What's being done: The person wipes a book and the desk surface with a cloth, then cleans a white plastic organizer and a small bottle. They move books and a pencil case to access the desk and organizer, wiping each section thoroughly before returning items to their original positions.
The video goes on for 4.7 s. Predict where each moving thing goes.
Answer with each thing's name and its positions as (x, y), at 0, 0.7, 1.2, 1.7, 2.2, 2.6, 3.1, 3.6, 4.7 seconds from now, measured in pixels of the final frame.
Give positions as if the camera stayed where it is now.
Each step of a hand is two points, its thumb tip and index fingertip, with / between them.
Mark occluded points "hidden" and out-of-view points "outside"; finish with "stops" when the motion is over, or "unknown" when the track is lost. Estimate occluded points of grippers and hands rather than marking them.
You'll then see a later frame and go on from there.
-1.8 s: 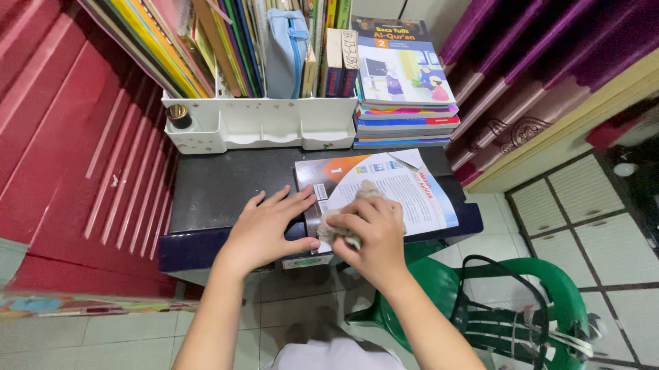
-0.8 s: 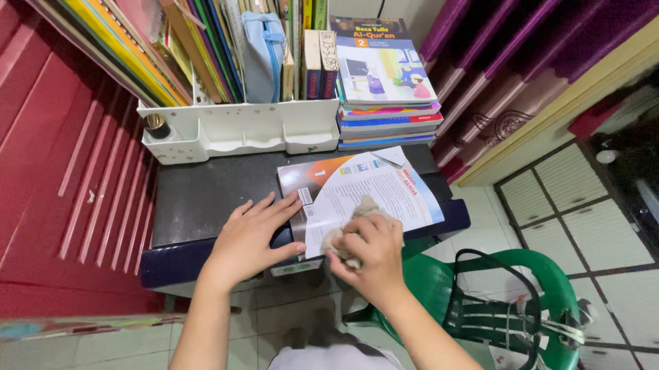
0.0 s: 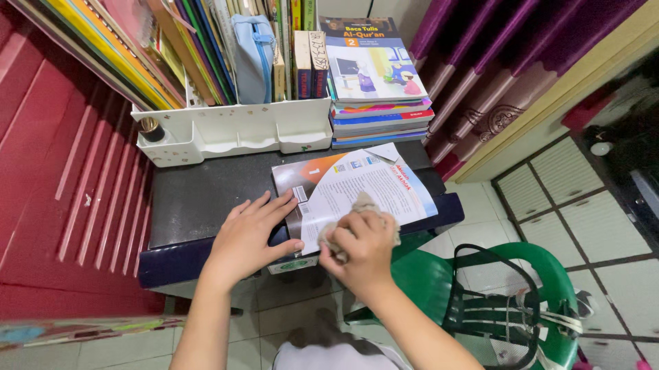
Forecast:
beige cleaning cloth: (357, 223) (418, 198) (321, 202) (376, 174) (378, 166) (334, 169) (386, 147) (408, 156) (369, 148)
left hand: (303, 248)/(293, 200) (304, 251)/(294, 198) (303, 251)/(294, 199) (305, 244)/(296, 201) (328, 225)/(300, 194) (337, 222)/(311, 179) (337, 220)/(312, 178) (334, 224)/(315, 179) (334, 221)/(309, 181)
right hand: (325, 245)/(335, 241) (404, 197)/(415, 190) (312, 217)/(308, 182) (380, 183)/(377, 167) (369, 183)/(376, 158) (334, 184)/(319, 165) (395, 161)/(382, 145) (413, 166)/(410, 150) (380, 158)/(366, 148)

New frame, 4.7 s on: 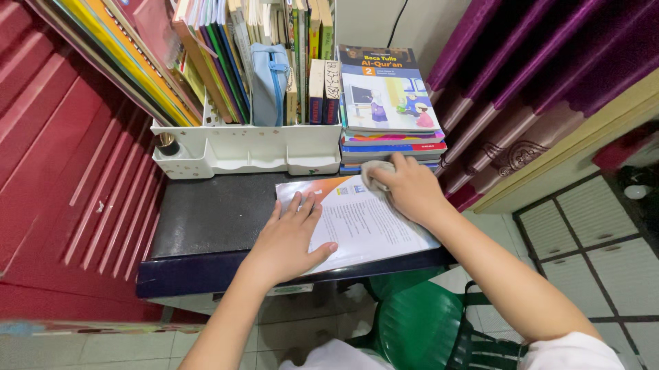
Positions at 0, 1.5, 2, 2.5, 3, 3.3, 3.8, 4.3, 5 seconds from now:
beige cleaning cloth: (375, 176) (340, 217) (277, 186) (302, 218) (312, 184) (325, 180) (387, 204) (294, 232) (414, 240)
Akidah dan Akhlak textbook: (354, 223) (354, 219) (344, 220) (342, 214) (345, 220) (343, 218) (352, 219) (352, 214) (349, 219)
left hand: (333, 247)/(313, 204) (289, 257)/(276, 215) (299, 263)/(274, 217) (296, 261)/(282, 216) (298, 267)/(289, 218) (292, 247)/(287, 216) (292, 253)/(285, 220) (288, 247)/(285, 216) (296, 277)/(304, 241)
right hand: (385, 187)/(372, 175) (353, 225)/(331, 200) (299, 194)/(284, 176) (319, 226)/(306, 203) (331, 192)/(324, 171) (346, 185)/(333, 168) (397, 212)/(386, 190) (303, 250)/(295, 229) (410, 269)/(400, 250)

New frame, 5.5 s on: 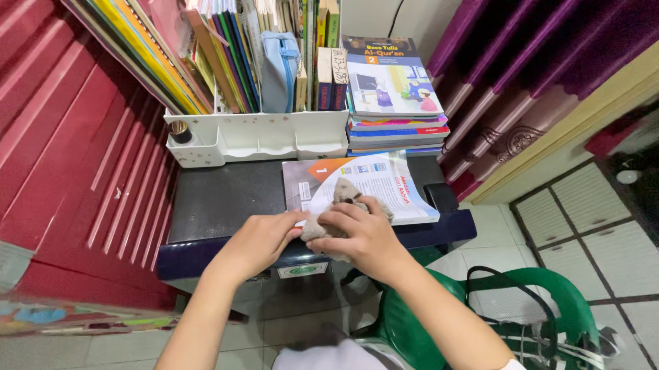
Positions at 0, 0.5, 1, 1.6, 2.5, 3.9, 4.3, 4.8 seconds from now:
beige cleaning cloth: (340, 211) (402, 212) (440, 205) (381, 186) (392, 186) stops
Akidah dan Akhlak textbook: (357, 191) (346, 185) (353, 188) (291, 124) (287, 108) (284, 112) (293, 109) (308, 98)
left hand: (301, 231)/(306, 215) (297, 222)/(298, 209) (331, 227)/(345, 205) (252, 158)/(242, 142) (247, 126)/(260, 116) (240, 128)/(260, 126) (276, 147)/(271, 120) (296, 135)/(290, 107)
right hand: (329, 249)/(314, 246) (408, 237)/(393, 231) (437, 223)/(436, 206) (394, 192)/(383, 163) (398, 85)/(403, 62) (396, 67)/(409, 70) (404, 82)/(418, 92) (409, 78)/(414, 73)

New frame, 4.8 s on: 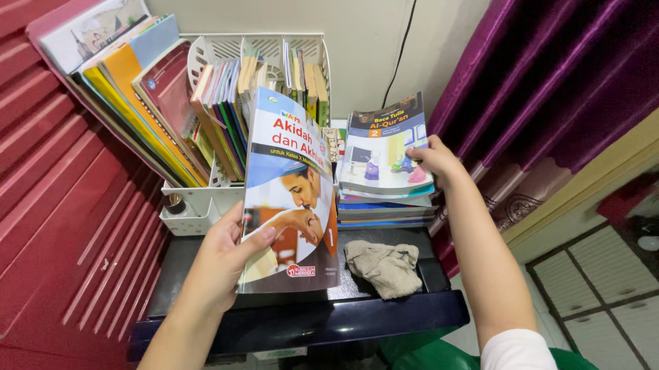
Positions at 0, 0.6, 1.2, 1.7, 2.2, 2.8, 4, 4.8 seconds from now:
Akidah dan Akhlak textbook: (290, 191) (395, 159) (388, 168) (385, 157) (358, 144) hidden hidden hidden
bunch of books with Baca Tulis Al-Qur'an cover: (385, 149) (467, 187) (493, 198) (501, 166) (419, 134) (381, 149) stops
left hand: (275, 229)/(276, 197) (360, 161)/(369, 157) (372, 176)/(358, 148) (389, 205)/(400, 182) (368, 181)/(351, 146) (352, 199)/(350, 169) (347, 215)/(340, 175) (340, 213)/(336, 193)
right hand: (409, 150)/(416, 144) (483, 191)/(493, 184) (524, 208)/(556, 176) (537, 182)/(599, 126) (453, 140)/(491, 104) (412, 158)/(414, 130) (431, 204)/(440, 160) (421, 210)/(431, 189)

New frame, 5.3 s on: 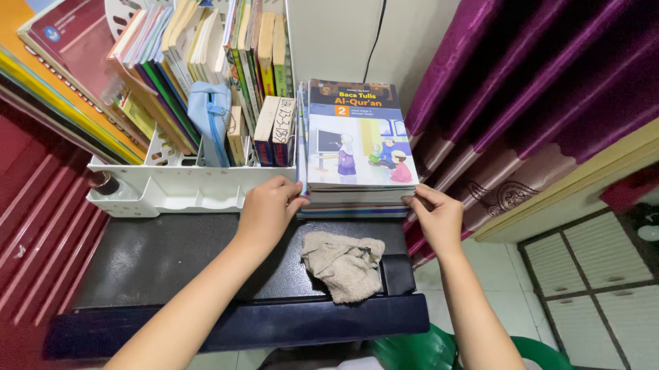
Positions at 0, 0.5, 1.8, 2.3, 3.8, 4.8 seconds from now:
beige cleaning cloth: (344, 264) (344, 264) (326, 263) (225, 243) (228, 251) (375, 262)
left hand: (306, 199)/(300, 191) (315, 195)/(302, 191) (203, 268)/(201, 242) (121, 283)/(116, 247) (207, 291)/(213, 262) (233, 289)/(234, 249)
right hand: (410, 199)/(413, 186) (413, 193)/(412, 181) (337, 283)/(319, 250) (211, 280)/(198, 251) (255, 271)/(218, 260) (404, 281)/(365, 266)

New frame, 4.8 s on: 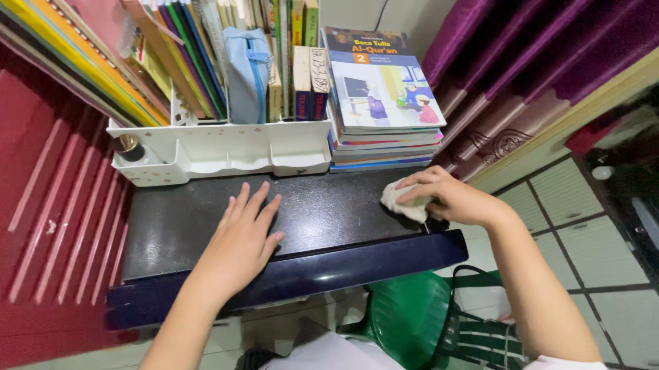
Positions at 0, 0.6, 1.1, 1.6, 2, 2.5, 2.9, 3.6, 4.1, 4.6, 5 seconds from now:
beige cleaning cloth: (405, 200) (272, 191) (149, 212) (160, 231) (183, 242) (179, 254) (204, 246) (288, 124) (292, 131) (339, 127) (278, 150)
left hand: (281, 236)/(275, 198) (159, 241)/(166, 217) (138, 247)/(144, 244) (130, 251)/(137, 252) (132, 265)/(139, 267) (138, 262)/(144, 262) (136, 256)/(128, 210) (253, 170)/(257, 151) (262, 167)/(258, 167) (251, 177)/(255, 162) (253, 179)/(256, 165)
right hand: (436, 213)/(399, 204) (290, 198)/(269, 184) (172, 215)/(141, 202) (192, 235)/(156, 223) (223, 242)/(193, 250) (202, 256)/(184, 267) (234, 252)/(206, 259) (302, 149)/(283, 134) (291, 155)/(289, 146) (311, 159)/(318, 157) (281, 154)/(281, 140)

